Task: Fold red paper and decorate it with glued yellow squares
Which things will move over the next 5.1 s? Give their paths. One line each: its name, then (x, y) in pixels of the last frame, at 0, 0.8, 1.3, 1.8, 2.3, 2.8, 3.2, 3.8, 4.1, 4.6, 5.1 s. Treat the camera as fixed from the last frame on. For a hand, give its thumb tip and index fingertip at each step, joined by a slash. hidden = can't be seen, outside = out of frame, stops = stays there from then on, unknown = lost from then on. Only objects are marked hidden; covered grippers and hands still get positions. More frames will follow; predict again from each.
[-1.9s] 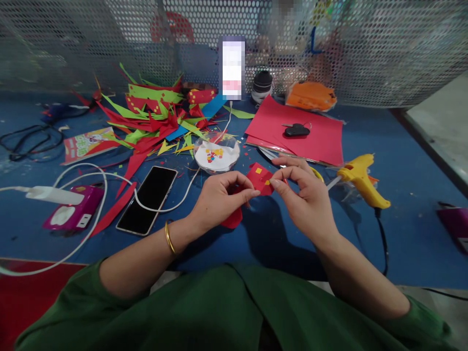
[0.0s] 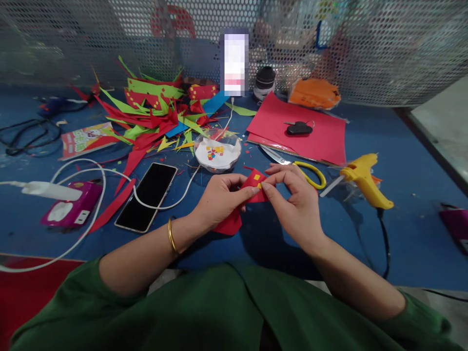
red folded paper cutout: (252, 190) (246, 188) (246, 189) (246, 192) (246, 192) (242, 190) (248, 185) (248, 186) (250, 183) (247, 187) (242, 188)
small yellow square: (260, 186) hidden hidden hidden hidden (258, 179) (257, 181) (257, 178) (260, 177) stops
left hand: (264, 188)/(256, 195) (259, 183)/(256, 184) (257, 183)/(253, 185) (260, 184)/(257, 184) (259, 184)/(256, 185) (227, 154)/(229, 163) (260, 186)/(248, 192) (251, 169)/(251, 192) (255, 187)/(251, 193) (244, 184)/(252, 180) (237, 157)/(237, 177)
right hand: (267, 183)/(265, 188) (263, 186)/(269, 169) (264, 187)/(267, 170) (262, 189)/(265, 173) (262, 189)/(264, 174) (269, 183)/(273, 168) (268, 184)/(272, 168) (269, 182)/(273, 168) (271, 182)/(275, 166) stops

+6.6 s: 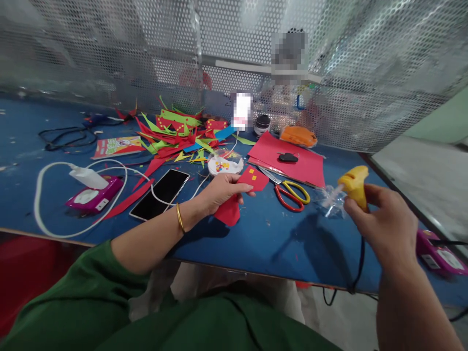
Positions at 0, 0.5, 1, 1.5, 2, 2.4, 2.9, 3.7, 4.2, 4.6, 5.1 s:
red folded paper cutout: (245, 184) (243, 180) (240, 176) stops
yellow hot glue gun: (355, 185) (296, 190) (283, 200) stops
small yellow square: (254, 177) (250, 173) (248, 170) stops
left hand: (255, 188)/(254, 191) (252, 184)/(252, 186) (250, 179)/(250, 182) stops
right hand: (345, 199)/(351, 190) (279, 193)/(273, 192) (270, 205)/(271, 205) (267, 206)/(271, 210) stops

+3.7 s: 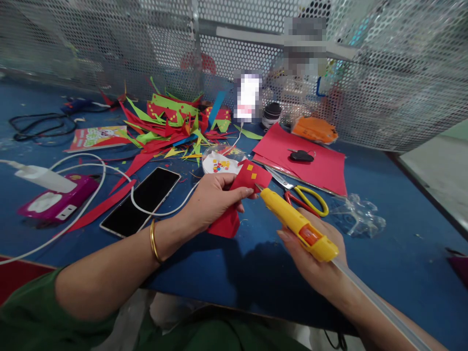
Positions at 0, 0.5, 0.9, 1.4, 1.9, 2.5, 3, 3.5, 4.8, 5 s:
red folded paper cutout: (241, 182) (241, 182) (241, 182) (241, 182) (241, 181) (242, 182) (250, 189) (241, 203) (230, 200) (230, 201)
yellow hot glue gun: (300, 226) (300, 226) (300, 226) (299, 227) (302, 223) (315, 200) (357, 201) (360, 206) (361, 196) (361, 196)
small yellow square: (254, 175) (253, 175) (253, 175) (253, 175) (253, 175) (254, 175) (262, 183) (258, 193) (243, 193) (243, 193)
left hand: (255, 190)/(255, 193) (253, 190)/(255, 193) (253, 190)/(255, 193) (253, 189)/(255, 192) (251, 189)/(255, 193) (255, 189)/(253, 192) (262, 200)/(257, 198) (256, 210)/(254, 208) (239, 208)/(239, 208) (239, 208)/(238, 208)
right hand: (278, 230)/(287, 235) (279, 229)/(288, 236) (278, 227)/(287, 235) (278, 227)/(287, 233) (280, 227)/(289, 234) (297, 206)/(302, 209) (351, 208)/(362, 216) (356, 208)/(365, 201) (223, 162)/(227, 167) (224, 162)/(227, 167)

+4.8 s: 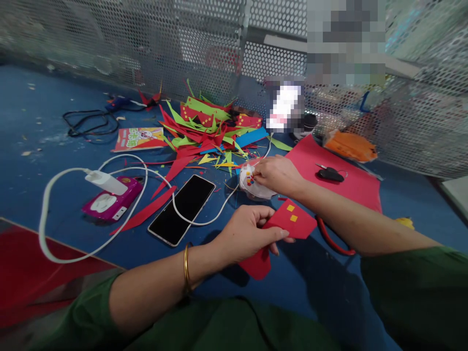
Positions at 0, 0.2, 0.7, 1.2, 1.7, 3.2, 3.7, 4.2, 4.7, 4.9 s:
red folded paper cutout: (278, 223) (278, 224) (277, 222) (274, 217) (289, 211) (305, 209) (305, 211) (302, 209) (305, 215) (311, 217)
small yellow square: (293, 218) (293, 219) (292, 216) (289, 212) (302, 203) (317, 204) (318, 206) (316, 203) (319, 210) (326, 211)
small yellow square: hidden hidden hidden (280, 171) hidden hidden hidden (341, 219) hidden hidden
left hand: (290, 234)/(288, 233) (289, 233)/(288, 233) (289, 232)/(287, 231) (287, 227)/(287, 229) (306, 222)/(298, 217) (324, 220)/(311, 212) (327, 222)/(312, 212) (318, 217)/(312, 212) (318, 225)/(313, 216) (325, 227)/(307, 205)
right hand: (258, 174)/(259, 178) (259, 174)/(260, 179) (261, 172)/(261, 176) (275, 168)/(279, 176) (352, 207)/(346, 211) (412, 225)/(392, 228) (381, 224)/(383, 224) (344, 217)/(341, 221) (337, 222)/(335, 225) (338, 219)/(336, 221)

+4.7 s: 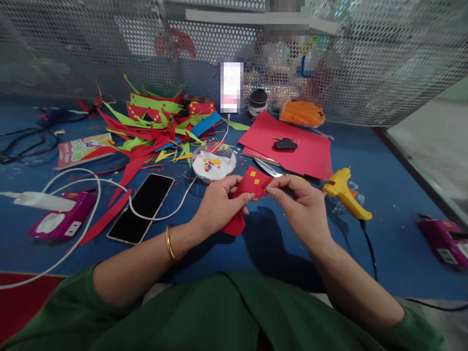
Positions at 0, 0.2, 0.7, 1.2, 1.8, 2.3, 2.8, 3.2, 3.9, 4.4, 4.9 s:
red folded paper cutout: (246, 189) (249, 189) (250, 187) (251, 186) (252, 187) (245, 195) (245, 197) (245, 197) (243, 201) (242, 201) (241, 206)
small yellow square: (257, 181) (261, 180) (258, 179) (259, 179) (259, 179) (254, 184) stops
small yellow square: hidden hidden hidden hidden (268, 189) (263, 192) (259, 194) stops
left hand: (255, 195)/(254, 188) (258, 194)/(246, 179) (260, 197)/(258, 199) (259, 198)/(257, 199) (263, 199)/(254, 200) (263, 197)/(255, 189) (262, 200)/(259, 197) (263, 200)/(260, 197) (259, 197)/(257, 197) (263, 200)/(259, 193) (260, 195)/(259, 194)
right hand: (269, 188)/(269, 190) (271, 185)/(271, 188) (271, 186)/(271, 189) (263, 194)/(262, 196) (270, 187)/(270, 190) (265, 191)/(266, 194) (265, 192)/(265, 197) (263, 193)/(263, 197) (266, 191)/(272, 179) stops

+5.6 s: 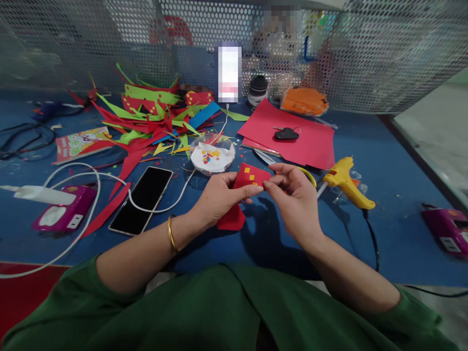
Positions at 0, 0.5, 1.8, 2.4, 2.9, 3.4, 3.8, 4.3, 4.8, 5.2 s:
red folded paper cutout: (241, 185) (243, 186) (249, 181) (256, 181) (264, 170) (248, 171) (246, 170) (241, 170) (235, 186) (243, 200)
small yellow square: (252, 177) (253, 176) (263, 167) (277, 168) (301, 160) (282, 181) (276, 194) (265, 187) (249, 212) (251, 226)
small yellow square: (255, 184) (256, 183) (264, 175) hidden hidden (292, 173) (287, 190) (270, 201) (256, 210) (259, 227)
left hand: (265, 187)/(260, 183) (266, 196)/(259, 184) (258, 177)/(255, 184) (254, 178)/(252, 183) (237, 205)/(222, 193) (223, 182)/(210, 165) (219, 168)/(205, 150) (214, 166)/(200, 143) (208, 165)/(212, 169) (224, 175)/(229, 179)
right hand: (264, 182)/(271, 169) (266, 180)/(273, 168) (274, 173)/(281, 162) (271, 177)/(281, 162) (294, 166)/(310, 155) (302, 170)/(315, 155) (296, 158)/(290, 152) (266, 173)/(264, 174) (250, 199)/(250, 200) (246, 192)/(243, 178)

